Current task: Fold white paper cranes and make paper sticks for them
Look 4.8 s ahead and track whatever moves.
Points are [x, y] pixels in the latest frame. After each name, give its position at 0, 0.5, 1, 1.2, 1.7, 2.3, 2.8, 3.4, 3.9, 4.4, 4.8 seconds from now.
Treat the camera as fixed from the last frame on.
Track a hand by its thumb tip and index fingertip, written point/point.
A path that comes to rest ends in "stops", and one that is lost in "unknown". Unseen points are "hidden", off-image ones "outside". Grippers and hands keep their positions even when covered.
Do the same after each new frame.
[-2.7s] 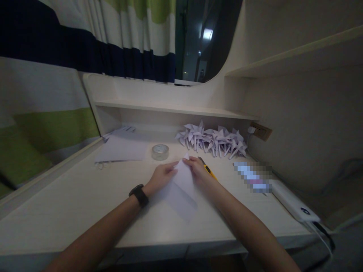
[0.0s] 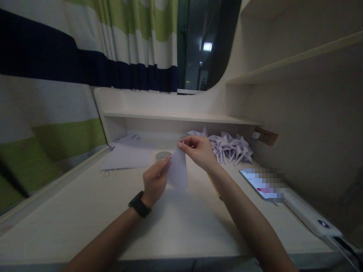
folded white paper sheet: [178, 173] [178, 174] [178, 175] [178, 175] [178, 176] [178, 179] [178, 181] [180, 185] [182, 191] [185, 202] [182, 202]
left hand: [169, 165]/[172, 158] [169, 166]/[173, 159] [169, 167]/[173, 159] [168, 167]/[173, 159] [169, 168]/[174, 159] [170, 165]/[172, 158] [169, 164]/[172, 157] [172, 166]/[175, 161] [175, 168]/[175, 162] [179, 164]/[179, 167] [174, 166]/[174, 169]
right hand: [178, 144]/[178, 145] [178, 144]/[181, 147] [179, 143]/[182, 146] [180, 143]/[183, 147] [182, 142]/[185, 147] [178, 146]/[181, 151] [175, 150]/[180, 157] [180, 156]/[183, 161] [184, 164]/[187, 170] [178, 176]/[181, 180] [175, 178]/[178, 184]

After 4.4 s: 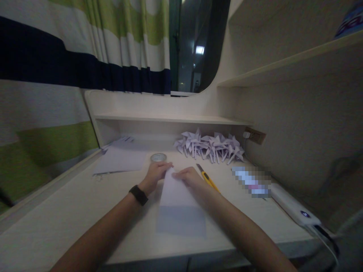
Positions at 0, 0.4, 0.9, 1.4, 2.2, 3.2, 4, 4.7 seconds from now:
folded white paper sheet: [179, 202] [176, 202] [174, 203] [172, 202] [173, 195] [166, 195] [162, 193] [158, 189]
left hand: [174, 165]/[173, 168] [169, 167]/[168, 170] [171, 169]/[168, 175] [168, 167]/[168, 170] [170, 168]/[169, 174] [166, 162]/[165, 168] [163, 161]/[163, 167] [157, 159]/[157, 163]

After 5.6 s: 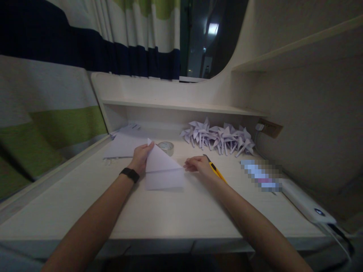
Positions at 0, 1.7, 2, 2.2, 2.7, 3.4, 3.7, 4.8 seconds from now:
folded white paper sheet: [162, 168] [192, 200] [194, 197] [196, 194] [201, 188] [193, 201] [188, 195] [196, 197]
left hand: [157, 144]/[156, 148] [184, 184]/[178, 189] unknown
right hand: [186, 162]/[186, 165] [185, 187]/[185, 187] [189, 184]/[188, 184] [192, 181]/[191, 181] [194, 176]/[195, 176] [188, 180]/[186, 181] [190, 178]/[188, 180] [190, 184]/[189, 184]

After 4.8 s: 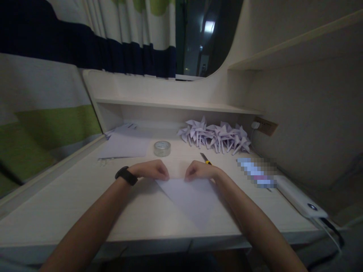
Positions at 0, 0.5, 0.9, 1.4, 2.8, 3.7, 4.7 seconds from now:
folded white paper sheet: [193, 196] [201, 195] [193, 201] [183, 187] [193, 143] [201, 139] [180, 161]
left hand: [167, 180]/[164, 184] [166, 168]/[165, 173] [180, 184]/[178, 188] [170, 173]/[167, 176] [181, 159]/[184, 161] [187, 167]/[188, 169] [169, 156]/[167, 160]
right hand: [187, 183]/[187, 183] [195, 181]/[194, 181] [188, 185]/[186, 184] [202, 170]/[199, 170] [189, 149]/[188, 146] [197, 143]/[197, 140] [185, 161]/[186, 162]

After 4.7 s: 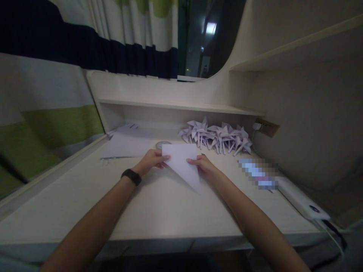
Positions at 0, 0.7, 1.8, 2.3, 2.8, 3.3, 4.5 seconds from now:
folded white paper sheet: [182, 162] [184, 168] [180, 161] [172, 160] [178, 160] [183, 167] [183, 162]
left hand: [171, 156]/[169, 160] [172, 162]/[170, 166] [175, 156]/[178, 159] [176, 156]/[178, 156] [167, 142]/[178, 149] [181, 159]/[178, 166] [182, 156]/[184, 162]
right hand: [187, 161]/[187, 162] [187, 165]/[185, 160] [193, 163]/[185, 153] [181, 172]/[180, 152] [190, 155]/[191, 156] [186, 158]/[186, 158] [196, 155]/[193, 151]

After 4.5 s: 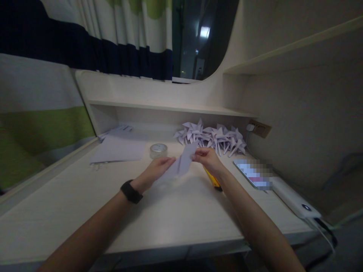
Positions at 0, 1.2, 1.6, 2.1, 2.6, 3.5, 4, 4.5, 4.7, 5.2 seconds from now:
folded white paper sheet: [178, 165] [176, 171] [176, 177] [174, 182] [172, 183] [170, 178] [169, 176] [169, 171] [170, 169] [167, 167]
left hand: [177, 159]/[180, 165] [181, 166]/[179, 165] [182, 167]/[181, 167] [181, 166]/[179, 167] [180, 162]/[176, 168] [176, 161]/[173, 167] [174, 157]/[170, 164] [175, 160]/[172, 164] [176, 161]/[173, 165] [173, 158]/[169, 163]
right hand: [191, 158]/[188, 154] [185, 157]/[185, 158] [185, 157]/[187, 161] [184, 156]/[186, 164] [181, 160]/[185, 168] [178, 163]/[182, 172] [176, 166]/[185, 175] stops

